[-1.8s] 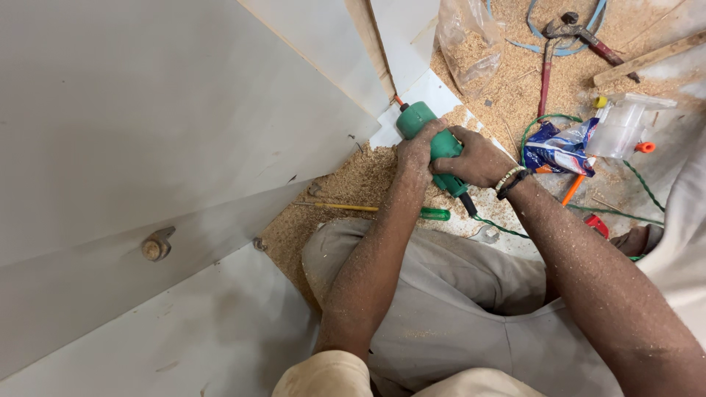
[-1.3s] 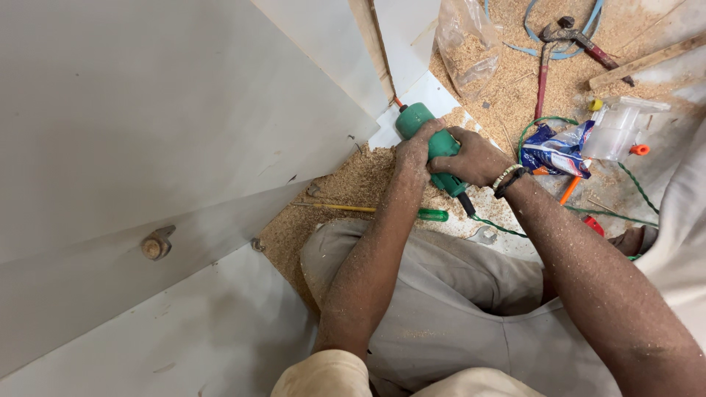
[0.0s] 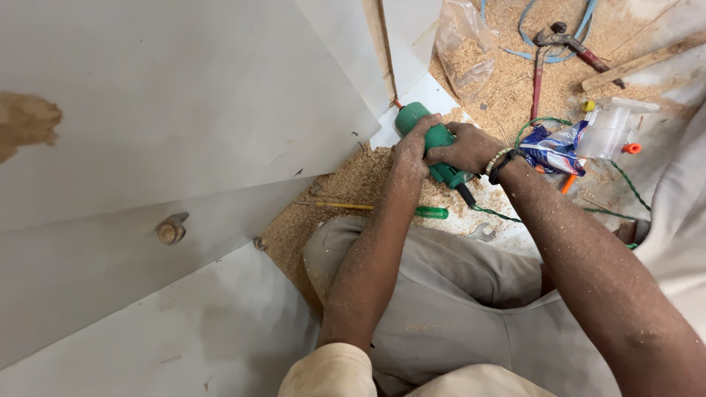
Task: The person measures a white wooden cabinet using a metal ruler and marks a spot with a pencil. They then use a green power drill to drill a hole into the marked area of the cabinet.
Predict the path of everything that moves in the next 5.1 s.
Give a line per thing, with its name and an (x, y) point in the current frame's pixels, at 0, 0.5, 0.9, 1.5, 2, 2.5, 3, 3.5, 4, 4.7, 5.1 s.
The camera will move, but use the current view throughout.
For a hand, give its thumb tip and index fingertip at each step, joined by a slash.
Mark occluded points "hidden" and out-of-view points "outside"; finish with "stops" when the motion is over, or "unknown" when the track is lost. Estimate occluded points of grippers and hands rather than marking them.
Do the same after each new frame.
green power drill: (430, 142) (433, 146) (435, 146) (433, 144) (434, 144) (447, 160) (435, 152) stops
left hand: (434, 117)/(431, 130) (434, 119)/(434, 130) (436, 117)/(434, 129) (434, 115)/(433, 129) (432, 116)/(428, 133) (453, 132)/(443, 136) (441, 127)/(436, 130) stops
right hand: (430, 159)/(445, 142) (429, 162)/(448, 144) (430, 161)/(449, 143) (429, 160)/(448, 141) (429, 161)/(446, 139) (446, 179)/(455, 153) (439, 171)/(445, 144) (438, 170)/(445, 141) stops

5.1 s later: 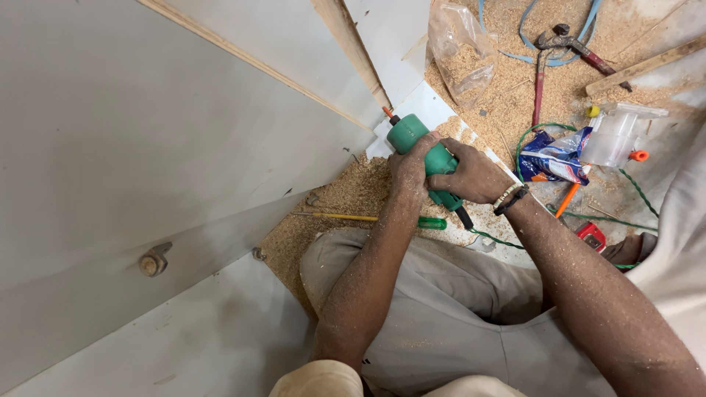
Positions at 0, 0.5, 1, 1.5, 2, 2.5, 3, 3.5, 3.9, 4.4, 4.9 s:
left hand: (433, 136)/(424, 138) (434, 134)/(428, 137) (435, 134)/(430, 134) (436, 132)/(431, 135) (434, 133)/(425, 142) (434, 131)/(430, 143) (438, 123)/(435, 137) (434, 122)/(439, 131) (434, 123)/(436, 135) stops

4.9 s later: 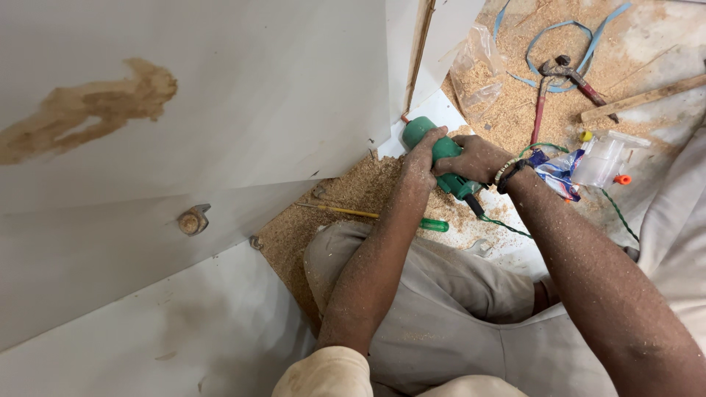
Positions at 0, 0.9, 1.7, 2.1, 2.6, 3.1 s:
green power drill: (440, 156) (442, 158) (438, 161) (452, 178) (489, 213) (484, 217)
left hand: (441, 128)/(437, 141) (446, 132)/(437, 144) (443, 135)/(434, 146) (463, 154)/(447, 159) (506, 196)/(496, 195) (498, 197)/(486, 197)
right hand: (438, 171)/(449, 154) (445, 176)/(452, 153) (443, 178)/(450, 152) (456, 197)/(465, 172) (489, 239)/(502, 213) (488, 244)/(498, 211)

